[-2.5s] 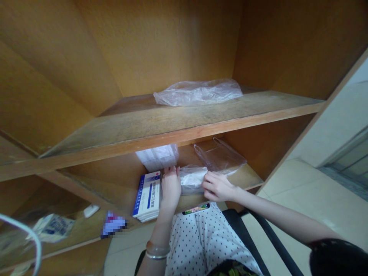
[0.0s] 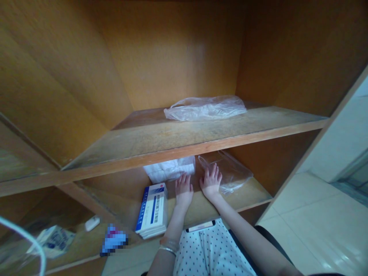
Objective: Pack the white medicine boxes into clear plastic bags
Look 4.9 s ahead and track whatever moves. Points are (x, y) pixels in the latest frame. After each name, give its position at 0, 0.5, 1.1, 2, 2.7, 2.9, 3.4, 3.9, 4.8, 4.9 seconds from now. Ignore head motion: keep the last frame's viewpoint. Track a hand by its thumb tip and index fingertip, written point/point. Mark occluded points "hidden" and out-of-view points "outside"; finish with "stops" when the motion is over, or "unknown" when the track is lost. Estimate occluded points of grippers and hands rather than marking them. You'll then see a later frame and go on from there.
clear plastic bag: (227, 172) (215, 182) (219, 199) (216, 213) (224, 213) (228, 207) (222, 211) (204, 189) stops
left hand: (189, 185)/(191, 176) (197, 184)/(197, 180) (200, 188)/(202, 187) (205, 189)/(204, 188) (211, 186)/(210, 188) (211, 188)/(209, 187) (206, 183)/(208, 188) (190, 193)/(189, 197) (189, 189)/(190, 187) (184, 189)/(184, 185)
right hand: (203, 177)/(208, 167) (200, 201)/(196, 196) (205, 185)/(201, 185) (204, 188)/(205, 189) (220, 186)/(222, 182) (224, 176)/(224, 174) (227, 187)/(223, 186) unknown

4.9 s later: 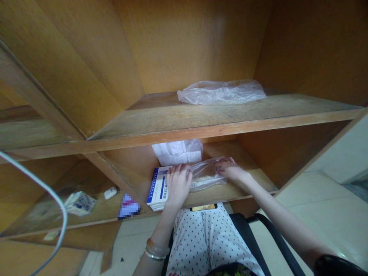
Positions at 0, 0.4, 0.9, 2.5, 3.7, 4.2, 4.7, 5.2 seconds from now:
clear plastic bag: (207, 173) (204, 173) (204, 173) (198, 182) (196, 182) (196, 179) (197, 177) (200, 172)
stack of white and blue medicine boxes: (160, 188) (161, 186) (162, 195) hidden (198, 175) stops
left hand: (190, 172)/(190, 168) (171, 192)/(165, 179) (174, 206)/(165, 194) (182, 187)/(182, 183) (176, 184)/(175, 182) (172, 182)/(168, 168) (171, 172)/(172, 171) (174, 170)/(170, 167)
right hand: (220, 169)/(216, 170) (194, 195)/(189, 195) (172, 216)/(174, 201) unknown

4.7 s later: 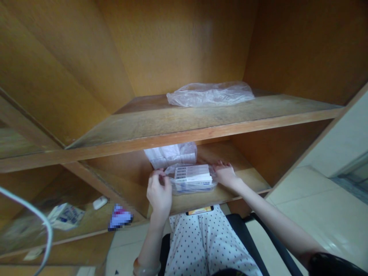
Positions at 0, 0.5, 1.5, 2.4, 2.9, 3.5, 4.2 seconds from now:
stack of white and blue medicine boxes: (193, 178) (193, 178) (193, 178) (193, 180) (193, 180) (195, 186) (192, 186)
left hand: (165, 177)/(166, 176) (168, 175)/(163, 172) (162, 173)/(164, 168) (170, 160)/(165, 157) (173, 159)/(174, 160) (198, 170)/(202, 161) (189, 170)/(191, 166)
right hand: (215, 175)/(213, 169) (222, 155)/(222, 155) (215, 156)/(212, 150) (215, 152)/(213, 151) (207, 160)/(206, 149) (196, 164)/(194, 170) (194, 174)/(192, 173)

